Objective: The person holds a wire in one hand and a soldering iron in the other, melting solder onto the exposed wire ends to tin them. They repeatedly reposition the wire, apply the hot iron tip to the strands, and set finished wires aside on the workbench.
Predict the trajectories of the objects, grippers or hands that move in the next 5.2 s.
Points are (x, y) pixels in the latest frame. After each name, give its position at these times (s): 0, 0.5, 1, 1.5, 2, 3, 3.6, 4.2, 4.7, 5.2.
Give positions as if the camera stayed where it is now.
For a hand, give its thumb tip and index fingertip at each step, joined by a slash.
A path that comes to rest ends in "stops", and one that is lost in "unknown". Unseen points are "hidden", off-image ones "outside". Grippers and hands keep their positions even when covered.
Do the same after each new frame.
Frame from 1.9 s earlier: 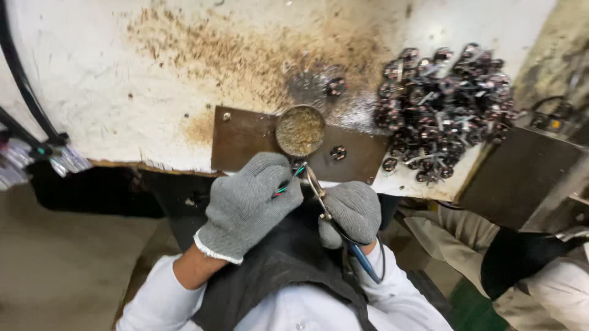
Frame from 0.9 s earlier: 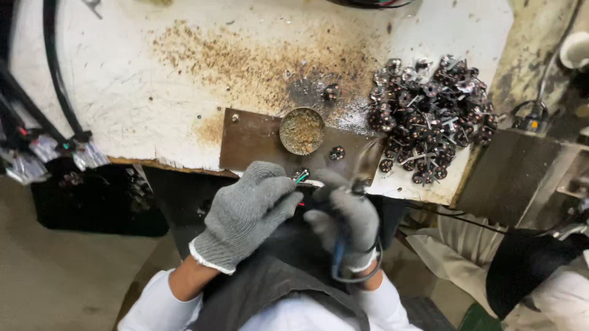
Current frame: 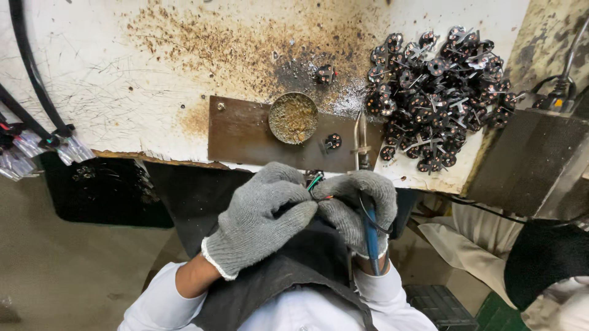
blue-handled soldering iron: (365, 195) (358, 188) (341, 170) (324, 192) (318, 188) (326, 192) (351, 221) (360, 214) (344, 229) (355, 218)
black cable with red and green wires: (302, 194) (295, 188) (279, 169) (279, 167) (271, 162) (272, 176) (276, 179) (279, 176) (283, 177) (286, 173)
round black connector disc: (315, 177) (299, 174) (299, 170) (300, 167) (293, 162) stops
left hand: (305, 210)/(302, 196) (303, 196)/(298, 186) (290, 159)/(283, 156) (280, 167)/(278, 163) (280, 166)/(275, 157) (291, 175)/(278, 167) (293, 181)/(278, 170) (293, 172)/(279, 168) (292, 179)/(279, 175) (294, 178)/(279, 174)
right hand: (318, 204)/(331, 182) (323, 189)/(351, 162) (318, 151)/(317, 142) (296, 176)/(304, 164) (289, 175)/(305, 170) (308, 174)/(314, 162) (322, 207)/(323, 195) (330, 202)/(331, 191) (328, 216)/(332, 200) (329, 210)/(332, 196)

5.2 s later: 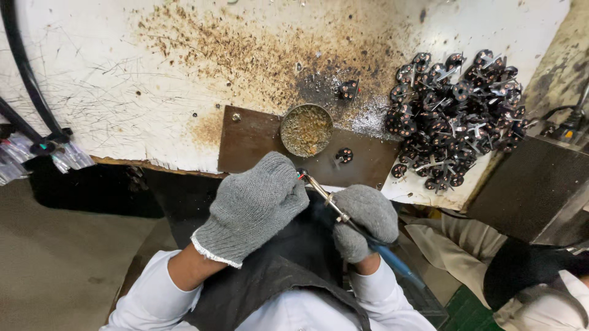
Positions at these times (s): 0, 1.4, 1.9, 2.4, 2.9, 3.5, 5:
blue-handled soldering iron: (359, 230) (380, 213) (382, 210) (412, 212) (386, 179) (372, 190) (381, 196)
black cable with red and green wires: (294, 184) (293, 184) (290, 185) (296, 179) (264, 185) stops
round black connector disc: (301, 174) (304, 173) (304, 171) (305, 170) (278, 170) (283, 170) (281, 167)
round black connector disc: (348, 90) (348, 90) (348, 90) (348, 90) (348, 90) (348, 90) (367, 165)
left hand: (302, 189)/(288, 185) (304, 182)/(292, 177) (305, 184)/(289, 180) (303, 179)/(290, 178) (281, 177)/(268, 177) stops
right hand: (333, 220)/(337, 206) (353, 212)/(347, 198) (353, 208)/(347, 197) (386, 208)/(417, 182) (339, 154)/(387, 124) (356, 162)/(363, 154) (369, 170)/(381, 169)

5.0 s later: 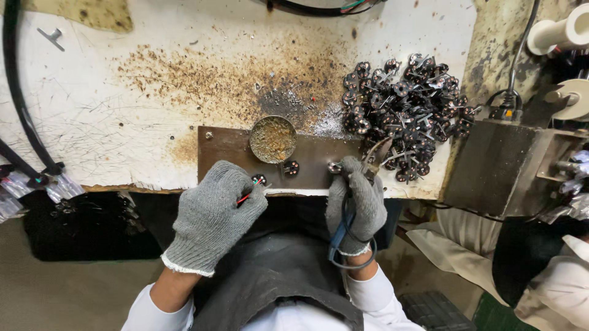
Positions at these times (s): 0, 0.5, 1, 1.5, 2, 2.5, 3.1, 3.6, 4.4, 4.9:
blue-handled soldering iron: (354, 195) (338, 188) (328, 197) (335, 184) (389, 233) (327, 225) (360, 205) (346, 213) (330, 198) (323, 204)
black cable with red and green wires: (243, 198) (244, 198) (224, 213) hidden hidden hidden hidden hidden hidden hidden
black cable with red and green wires: (14, 87) (14, 87) (14, 87) (14, 87) (11, 66) (279, 223) (283, 202) (275, 240) (245, 175) (247, 200)
round black connector disc: (335, 167) (330, 165) (325, 162) (319, 159) stops
left hand: (262, 191)/(247, 190) (262, 188)/(247, 186) (228, 211)/(220, 199) outside (26, 80)/(8, 92) (286, 224)/(290, 207) (290, 207)/(286, 203) (285, 230)/(287, 232) (263, 162)/(257, 161) (265, 185)/(259, 177)
right hand: (341, 173)/(350, 170) (327, 166)/(333, 157) (311, 178)/(309, 171) (321, 171)/(330, 159) (354, 198)/(356, 179) (321, 216)/(335, 208) (323, 196)/(350, 170) (308, 213)/(330, 179) (306, 180)/(311, 170) (304, 192)/(316, 172)

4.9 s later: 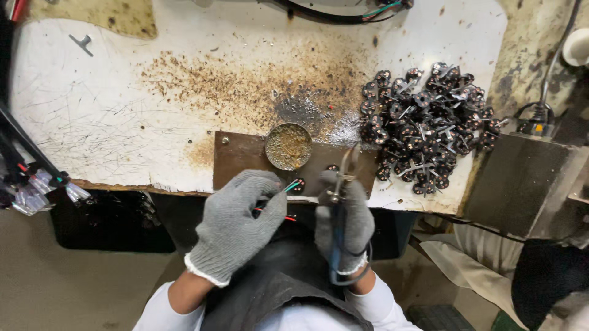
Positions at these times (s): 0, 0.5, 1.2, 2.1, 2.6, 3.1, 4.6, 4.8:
blue-handled soldering iron: (337, 213) (367, 235) (368, 232) (357, 238) (347, 244) (421, 243) (369, 215) (362, 209)
black cable with red and green wires: (260, 206) (269, 209) (270, 210) (271, 209) (272, 209) (271, 206) (270, 222) (279, 225)
round black connector disc: (296, 185) (296, 185) (296, 185) (296, 185) (296, 185) (295, 185) (288, 204) (291, 200)
left hand: (279, 192)/(274, 183) (292, 204)/(283, 195) (292, 203)/(285, 190) (293, 201)/(284, 193) (293, 202)/(285, 191) (292, 197)/(284, 189) (293, 231)/(285, 209) (297, 230)/(291, 216)
right hand: (318, 199)/(330, 180) (343, 231)/(343, 212) (338, 227)/(341, 207) (332, 229)/(338, 209) (327, 232)/(332, 211) (391, 228)/(391, 211) (362, 203)/(365, 197) (336, 208)/(358, 193)

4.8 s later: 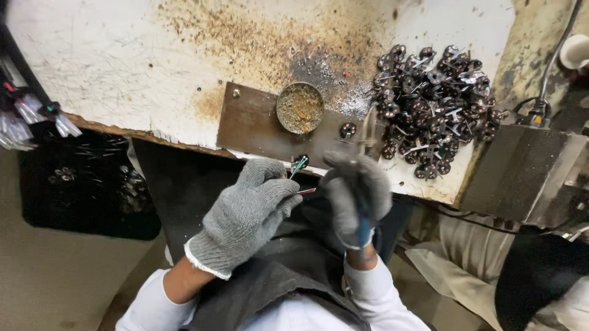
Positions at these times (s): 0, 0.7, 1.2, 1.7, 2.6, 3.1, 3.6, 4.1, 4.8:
blue-handled soldering iron: (364, 188) (359, 204) (364, 178) (357, 183) (314, 190) (316, 191) (323, 192) (323, 193) (367, 214)
black cable with red and green wires: (283, 188) (294, 206) (274, 149) (279, 147) (269, 157) (269, 152) (279, 167) (284, 170) (287, 171)
round black connector disc: (300, 161) (312, 179) (302, 153) (303, 154) (299, 168) (299, 170) (294, 164) stops
left hand: (298, 201)/(294, 186) (306, 217)/(303, 202) (294, 143)/(282, 145) (294, 143)/(282, 148) (287, 152)/(287, 154) (284, 148)/(278, 149) (286, 169)/(279, 160) (292, 175)/(282, 168) (295, 178)/(283, 172)
right hand: (337, 188)/(362, 171) (317, 213)/(351, 185) (331, 168)/(361, 160) (326, 169)/(345, 161) (288, 175)/(307, 168) (288, 179)/(306, 173) (300, 174)/(316, 170) (298, 174)/(315, 172) (340, 207)/(347, 190)

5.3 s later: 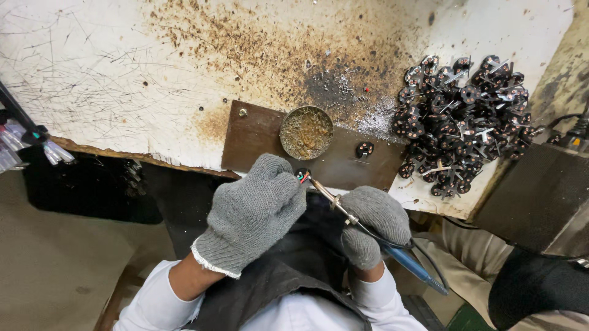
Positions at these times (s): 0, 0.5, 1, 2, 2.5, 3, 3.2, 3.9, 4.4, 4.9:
blue-handled soldering iron: (370, 232) (377, 225) (367, 236) (361, 228) (418, 210) (388, 176) (390, 184) (393, 215) (376, 199) (368, 199)
black cable with red and green wires: (295, 186) (297, 185) (296, 181) (296, 182) (296, 182) (250, 169) (254, 165) (273, 159) (263, 179) (278, 173)
round black connector disc: (302, 175) (303, 174) (305, 173) (303, 173) (308, 169) (262, 152) (265, 148) (288, 140) (274, 157) (285, 157)
round black connector disc: (364, 149) (364, 149) (364, 149) (364, 149) (364, 149) (369, 146) (362, 160) (317, 162) stops
left hand: (304, 191)/(292, 192) (304, 186)/(295, 185) (303, 190)/(296, 185) (305, 184)/(294, 185) (308, 176)/(296, 178) (263, 161)/(249, 162) (266, 158)/(251, 159) (290, 156)/(276, 153) (278, 168)/(265, 172) (287, 170)/(276, 169)
right hand: (342, 216)/(343, 201) (349, 220)/(349, 202) (343, 209)/(344, 202) (337, 221)/(341, 202) (402, 187)/(433, 181) (362, 157)/(393, 142) (360, 158)/(401, 142) (378, 181)/(397, 175) (356, 175)/(376, 167) (345, 171)/(364, 164)

